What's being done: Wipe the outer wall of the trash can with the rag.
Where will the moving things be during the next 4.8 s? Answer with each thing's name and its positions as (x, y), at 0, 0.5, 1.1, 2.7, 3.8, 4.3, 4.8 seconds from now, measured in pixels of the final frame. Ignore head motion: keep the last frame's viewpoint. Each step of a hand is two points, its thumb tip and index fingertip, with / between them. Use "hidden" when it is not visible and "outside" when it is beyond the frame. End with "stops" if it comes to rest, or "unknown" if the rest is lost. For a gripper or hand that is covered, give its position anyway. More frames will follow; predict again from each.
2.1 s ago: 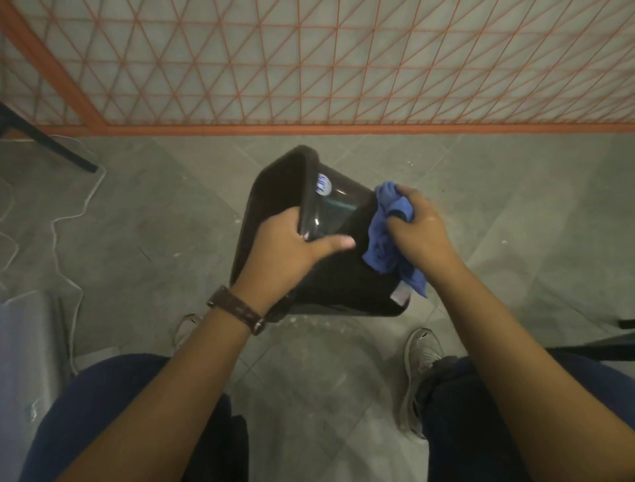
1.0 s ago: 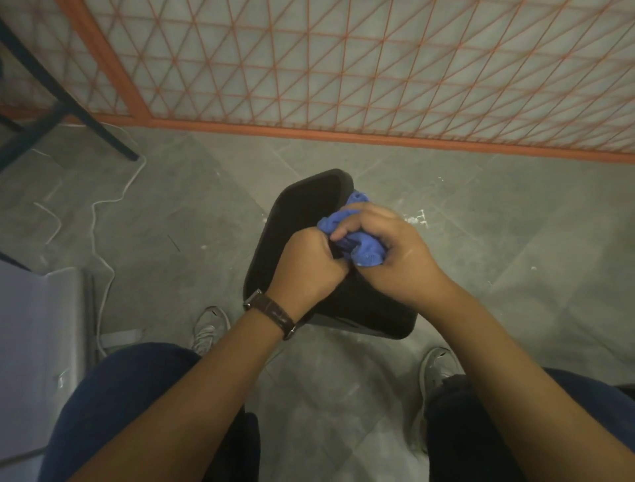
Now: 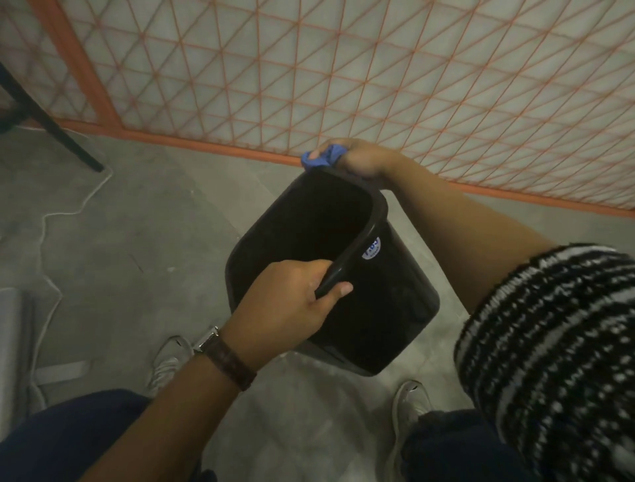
black plastic trash can: (332, 270) (321, 270) (371, 287) (309, 258) (323, 268) (345, 266) (321, 268)
blue rag: (324, 157) (375, 218) (349, 251) (367, 251) (434, 309) (450, 294) (426, 256)
left hand: (351, 277)/(343, 282) (343, 271)/(325, 285) (348, 309)/(367, 274) (264, 202)/(287, 210) unknown
right hand: (339, 171)/(318, 172) (381, 221)/(356, 208) (340, 271)/(343, 228) (372, 281)/(347, 252) (435, 273)/(424, 275) (453, 256)/(439, 256) (444, 227)/(433, 215)

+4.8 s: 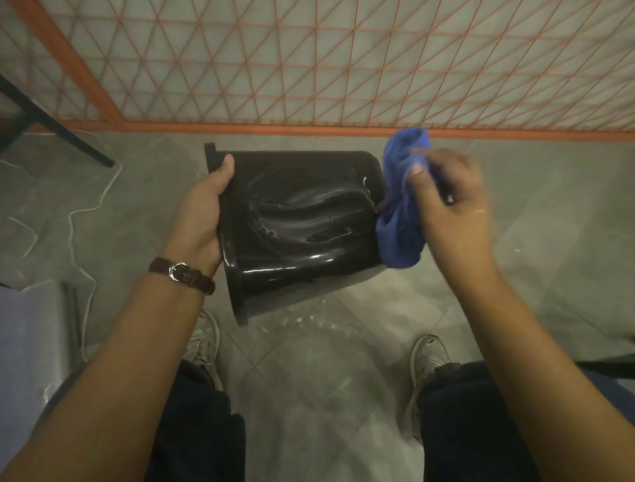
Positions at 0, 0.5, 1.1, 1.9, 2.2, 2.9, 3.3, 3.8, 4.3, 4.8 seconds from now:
black plastic trash can: (300, 227) (308, 227) (305, 225) (319, 243) (319, 248) (332, 257) (324, 264) (328, 282) (298, 228) (301, 216)
blue rag: (401, 201) (386, 198) (385, 209) (361, 201) (382, 197) (361, 211) (351, 212) (329, 213) (375, 204) (321, 254)
left hand: (239, 158)/(263, 169) (252, 160)/(274, 167) (253, 160)/(275, 165) (281, 171)/(301, 185) (291, 178)/(309, 193) (307, 188)/(321, 200) (309, 194)/(322, 203) (324, 224)/(329, 212) (260, 178)/(270, 170) (225, 158)/(252, 163)
right hand: (413, 166)/(407, 156) (374, 206)/(385, 165) (372, 205)/(367, 184) (357, 208)/(343, 180) (373, 188)/(372, 155) (365, 208)/(342, 185) (351, 208)/(329, 189) (327, 212)/(302, 185) (377, 199)/(356, 173) (309, 252)/(303, 215)

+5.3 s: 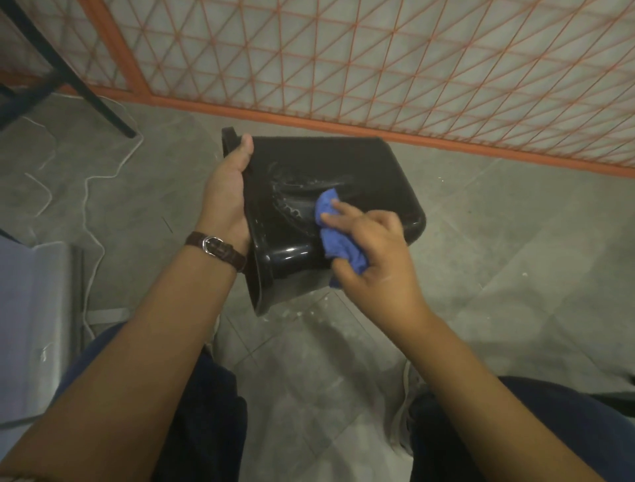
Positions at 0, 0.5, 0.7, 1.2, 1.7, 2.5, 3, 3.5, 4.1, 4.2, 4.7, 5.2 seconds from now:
black plastic trash can: (319, 209) (322, 208) (332, 201) (333, 210) (336, 218) (334, 230) (343, 231) (341, 259) (340, 230) (338, 231) (338, 222) (336, 232)
blue rag: (337, 237) (313, 258) (356, 239) (354, 232) (427, 215) (367, 229) (366, 228) (373, 229) (320, 253) (318, 261) (363, 296) (418, 211)
left hand: (255, 136)/(282, 150) (258, 141)/(290, 155) (267, 141)/(300, 155) (278, 149)/(308, 162) (293, 150)/(314, 162) (300, 148)/(327, 165) (308, 155)/(333, 171) (348, 183)/(357, 204) (297, 158)/(317, 182) (292, 158)/(310, 174) (280, 152)/(304, 170) (287, 154)/(308, 172)
right hand: (338, 254)/(322, 216) (321, 263)/(294, 243) (359, 231)/(338, 216) (350, 235)/(326, 218) (453, 171)/(468, 150) (373, 220)/(357, 202) (372, 217)/(357, 199) (375, 198)/(376, 158) (329, 244)/(302, 220) (328, 253)/(299, 231) (363, 276)/(337, 278) (441, 193)/(441, 184)

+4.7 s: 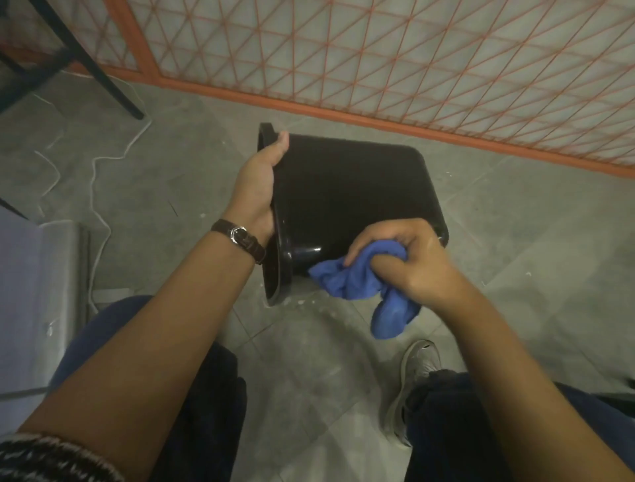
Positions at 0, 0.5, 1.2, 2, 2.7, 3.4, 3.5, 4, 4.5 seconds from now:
black plastic trash can: (347, 207) (345, 217) (292, 205) (339, 206) (371, 215) (350, 196) (333, 196) (338, 212) (342, 211)
blue rag: (369, 280) (429, 200) (319, 221) (406, 183) (472, 211) (382, 191) (420, 200) (443, 236) (436, 206)
left hand: (292, 133)/(316, 152) (299, 136)/(320, 155) (280, 142)/(331, 161) (397, 277)/(419, 194) (366, 286)/(411, 230) (318, 182)/(331, 141) (303, 164)/(320, 139) (267, 92)/(299, 117) (302, 120)/(328, 142)
right hand: (371, 261)/(344, 262) (453, 182)/(454, 173) (308, 222)/(299, 186) (392, 169)/(414, 158) (468, 168)/(483, 161) (376, 210)/(368, 185) (412, 198)/(404, 174) (444, 200)/(438, 198) (451, 181)/(451, 157)

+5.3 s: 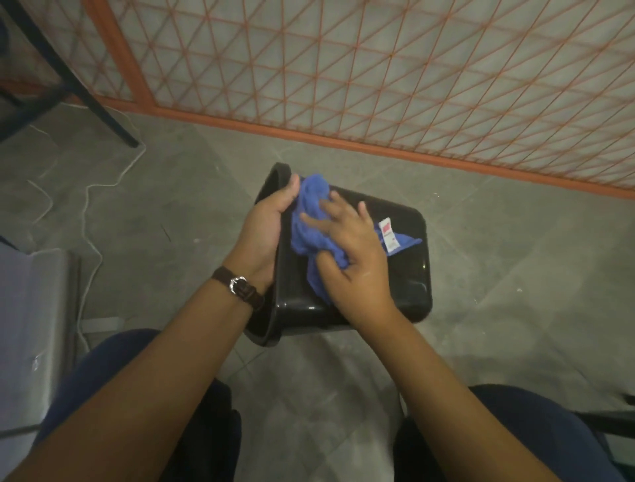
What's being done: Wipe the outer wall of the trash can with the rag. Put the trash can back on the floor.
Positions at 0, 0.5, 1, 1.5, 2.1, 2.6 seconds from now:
black plastic trash can: (337, 258) (322, 248) (303, 250) (287, 300) (304, 291) (304, 291)
blue rag: (317, 234) (331, 215) (415, 297) (457, 261) (476, 287) (425, 310)
left hand: (302, 179)/(330, 202) (288, 168)/(324, 193) (288, 195)/(292, 197) (336, 281)/(327, 278) (354, 283)/(323, 267) (343, 285)/(336, 272)
right hand: (319, 246)/(301, 212) (333, 216)/(334, 188) (429, 268)/(420, 264) (476, 245)/(485, 233) (494, 282)/(487, 269) (440, 298)/(433, 292)

